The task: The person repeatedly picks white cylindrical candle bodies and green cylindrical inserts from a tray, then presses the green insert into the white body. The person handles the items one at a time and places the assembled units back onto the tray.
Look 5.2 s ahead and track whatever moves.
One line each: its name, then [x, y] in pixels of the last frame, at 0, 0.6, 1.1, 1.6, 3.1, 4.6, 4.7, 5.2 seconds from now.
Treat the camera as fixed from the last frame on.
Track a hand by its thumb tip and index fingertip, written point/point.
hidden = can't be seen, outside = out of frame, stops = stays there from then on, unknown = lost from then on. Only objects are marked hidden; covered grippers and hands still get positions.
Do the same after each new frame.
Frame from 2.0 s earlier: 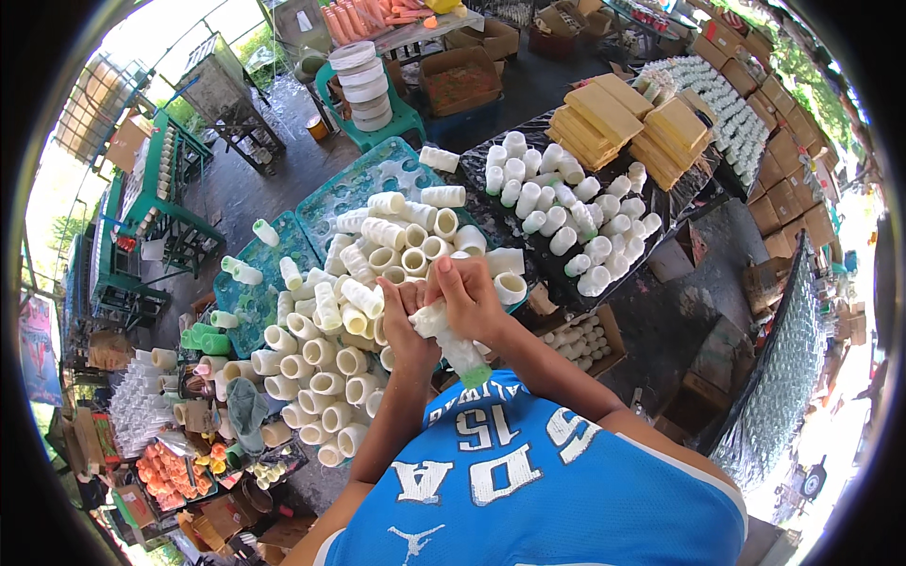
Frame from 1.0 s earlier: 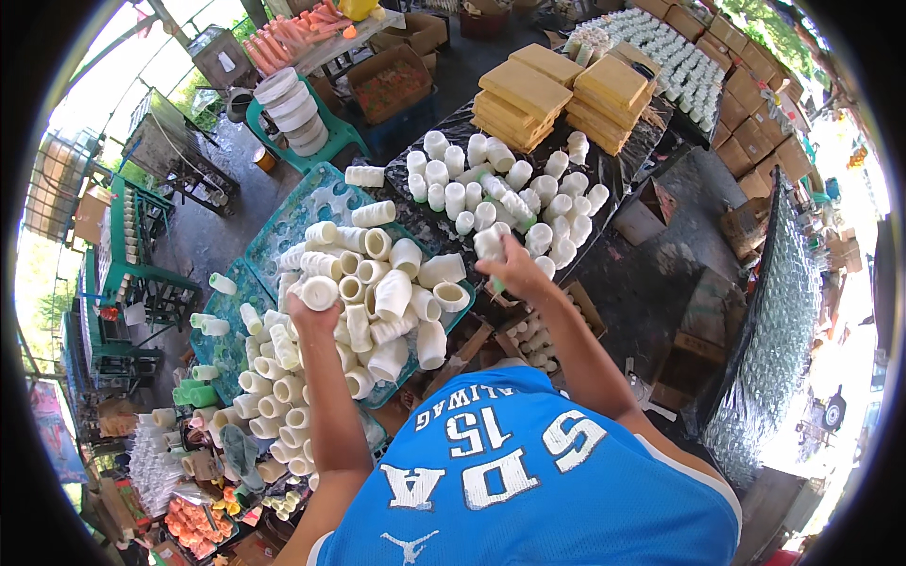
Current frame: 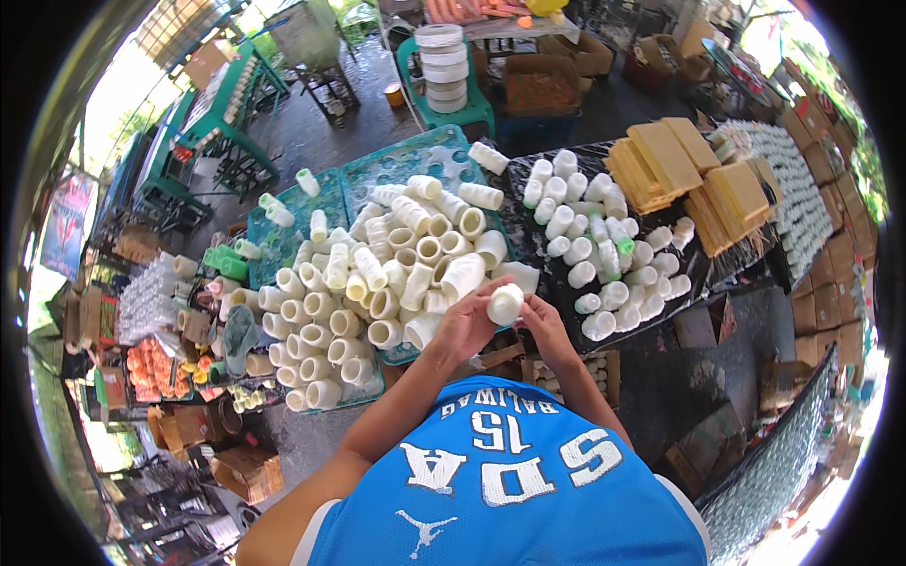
white rubber candle mold: [505, 303] [427, 296] [405, 281] [357, 294] [270, 257] stops
white candle with green tip: [245, 248] [245, 248] [245, 248] [245, 248] [245, 248] [401, 279] [404, 279] [418, 286]
white rubber candle mold: [249, 250] [249, 250] [249, 250] [249, 250] [249, 250] [403, 272] [406, 272] [416, 278]
left hand: [488, 298]/[510, 280] [426, 298]/[420, 286] [402, 311]/[393, 290] [358, 303]/[357, 297] [275, 261]/[269, 260] [363, 274]/[380, 253] [365, 273]/[384, 253] [366, 276]/[395, 255]
right hand: [519, 302]/[509, 302] [433, 301]/[436, 293] [412, 275]/[417, 262] [366, 285]/[366, 280] [356, 315]/[362, 301] [388, 260]/[376, 268] [391, 259]/[377, 268] [384, 280]/[403, 255]

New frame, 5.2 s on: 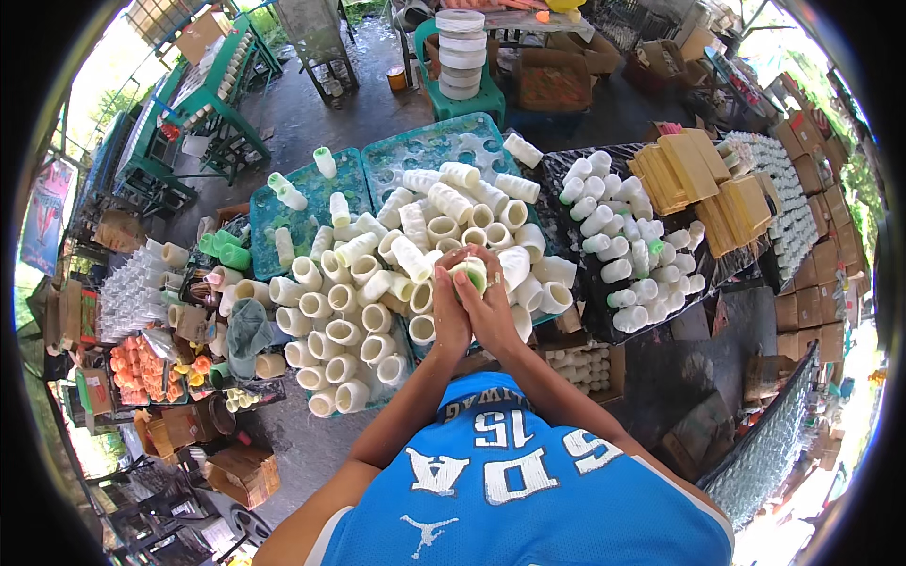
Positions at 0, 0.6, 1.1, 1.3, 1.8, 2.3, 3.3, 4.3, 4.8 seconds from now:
white candle with green tip: [471, 279] [463, 293] [446, 303] [453, 310] [450, 335] [448, 304] [469, 298] [457, 354] [451, 348]
white rubber candle mold: [469, 270] [464, 283] [453, 290] [465, 294] [461, 307] [456, 282] [479, 271] [460, 314] [450, 308]
left hand: [434, 269]/[460, 246] [430, 285]/[458, 257] [418, 285]/[443, 268] [436, 287]/[459, 271] [435, 281]/[457, 273] [419, 283]/[449, 257] [442, 285]/[473, 251] [433, 275]/[463, 272] [432, 264]/[456, 279]
right hand: [459, 273]/[471, 247] [486, 272]/[463, 252] [482, 282]/[467, 274] [491, 279]/[474, 279] [489, 276]/[468, 286] [482, 285]/[469, 257] [490, 298]/[493, 248] [481, 322]/[462, 298] [471, 296]/[455, 291]

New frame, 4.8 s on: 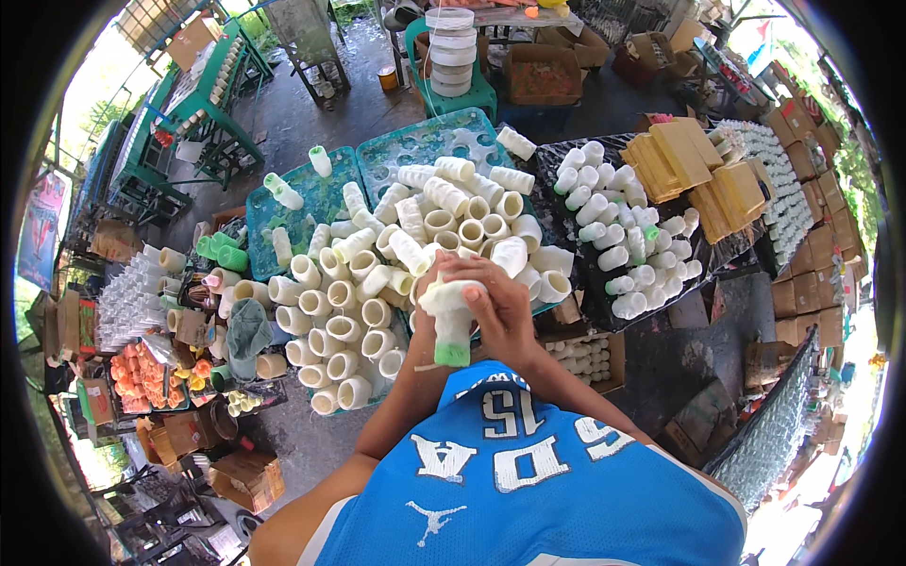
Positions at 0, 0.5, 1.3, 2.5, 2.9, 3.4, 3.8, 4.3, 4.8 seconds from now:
white candle with green tip: [453, 337] [483, 307] [487, 331] [505, 299] [498, 320] [500, 314] [484, 312] [479, 342] [479, 323]
white rubber candle mold: [450, 297] [474, 268] [489, 300] [504, 267] [495, 279] [486, 279] [484, 273] [477, 302] [453, 286]
left hand: [432, 253]/[456, 267] [452, 254]/[462, 241] [446, 231]/[474, 275] [500, 265]/[513, 243] [468, 252]/[493, 264] [443, 251]/[471, 261] [458, 254]/[483, 256] [444, 252]/[456, 286] [411, 248]/[436, 277]
right hand: [472, 280]/[456, 277] [492, 249]/[465, 240] [521, 232]/[499, 279] [533, 216]/[510, 247] [527, 227]/[504, 268] [519, 215]/[493, 262] [508, 217]/[490, 259] [492, 240]/[481, 288] [462, 249]/[449, 271]

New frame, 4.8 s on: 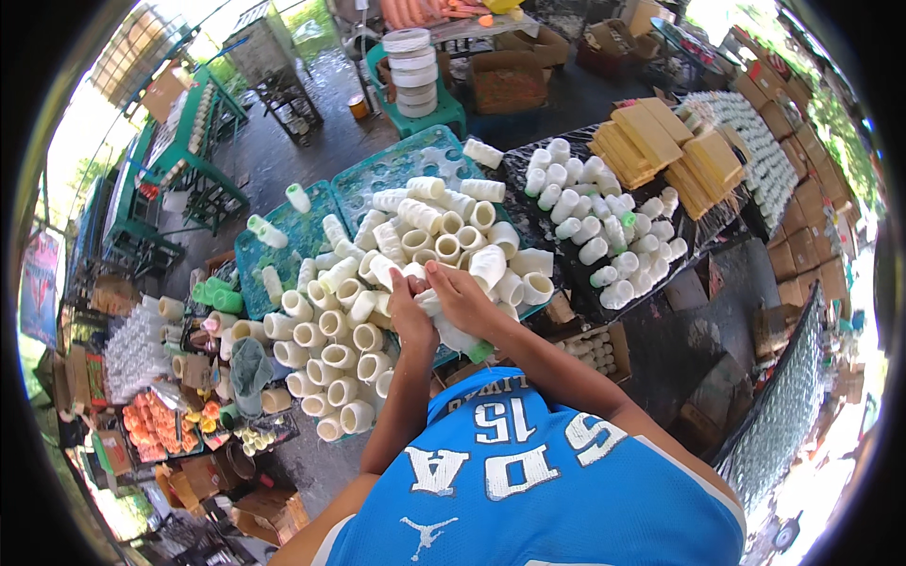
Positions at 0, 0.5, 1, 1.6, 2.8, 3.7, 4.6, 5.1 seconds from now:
white candle with green tip: [460, 334] [484, 317] [598, 222] [585, 192] hidden hidden hidden hidden
white rubber candle mold: [430, 301] [450, 283] [501, 255] [507, 287] [449, 282] [373, 316] [370, 319] [290, 263]
left hand: [386, 271]/[413, 295] [411, 253]/[425, 267] [472, 238]/[492, 235] [485, 284]/[499, 267] [460, 295]/[443, 276] [360, 317]/[373, 303] [367, 317]/[373, 318] [301, 262]/[285, 256]
right hand: [431, 265]/[425, 288] [454, 309]/[457, 304] [587, 232]/[602, 205] [572, 204]/[579, 195] [464, 287]/[460, 264] [382, 321]/[382, 316] [383, 317]/[374, 307] [386, 320]/[380, 302]

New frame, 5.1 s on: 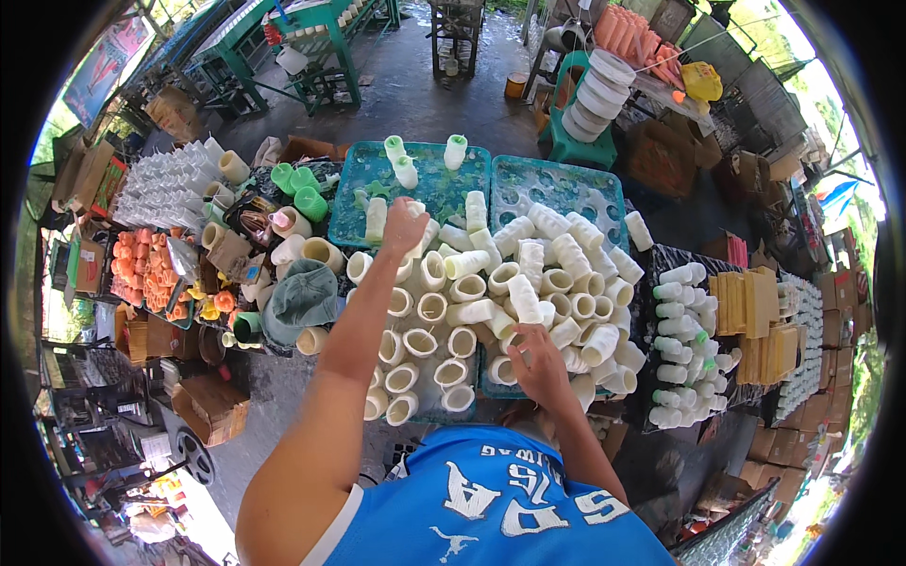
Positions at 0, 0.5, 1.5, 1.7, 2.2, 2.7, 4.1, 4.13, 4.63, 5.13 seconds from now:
white rubber candle mold: [415, 211] [413, 216] [409, 228] stops
white candle with green tip: hidden hidden [453, 247] [510, 318] [558, 380] [562, 384] [537, 363] [539, 363] [545, 358] [542, 356]
white rubber candle mold: [426, 236] [426, 236] [461, 234] [525, 311] [568, 373] [568, 378] [540, 363] [544, 362] [551, 353] [544, 347]
left hand: [427, 217]/[411, 199] [412, 190]/[381, 180] [450, 223]/[462, 234] [503, 284]/[525, 296] [543, 366]/[563, 343] [542, 361]/[568, 352] [520, 366]/[531, 333] [518, 366]/[532, 334] [509, 345]/[536, 328] [507, 333]/[529, 326]
right hand: [512, 351]/[517, 330] [524, 361]/[529, 346] [527, 350]/[542, 321] [531, 338]/[543, 288] [572, 371]/[553, 343] [573, 360]/[555, 352] [566, 358]/[545, 319] [566, 357]/[545, 320] [580, 350]/[561, 324] [573, 341]/[556, 322]

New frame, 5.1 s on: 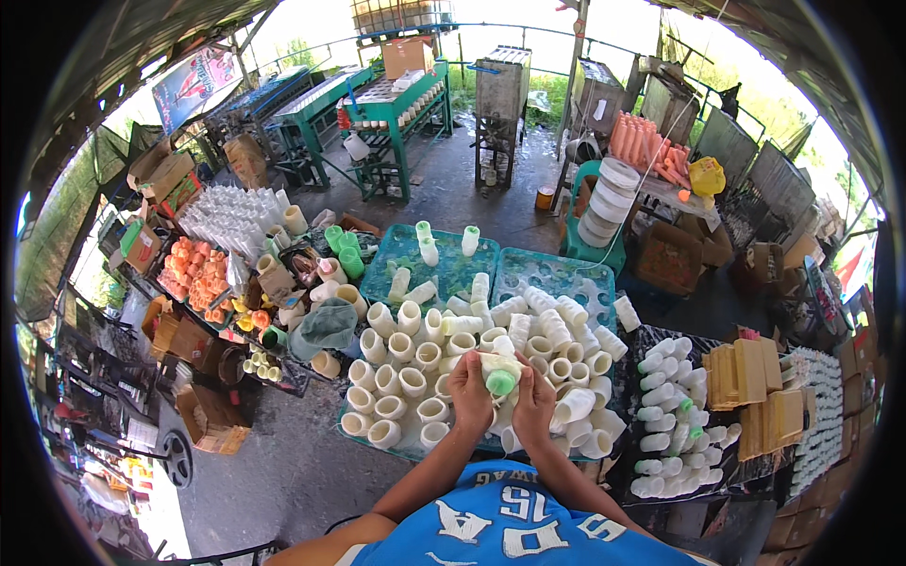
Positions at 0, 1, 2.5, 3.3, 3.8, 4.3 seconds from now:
white candle with green tip: [500, 381] [540, 399] [525, 374] [499, 398] [588, 386] [649, 482]
white rubber candle mold: [498, 366] [534, 376] [514, 361] [514, 371] [600, 377] [670, 481]
left hand: [470, 354]/[491, 355] [508, 367]/[521, 356] [500, 363]/[507, 345] [486, 357]/[512, 355] [586, 372]/[605, 362] [676, 454]/[681, 470]
right hand: [526, 367]/[515, 356] [561, 365]/[543, 365] [534, 368]/[516, 347] [532, 378]/[526, 369] [609, 388]/[605, 368] [680, 497]/[674, 483]

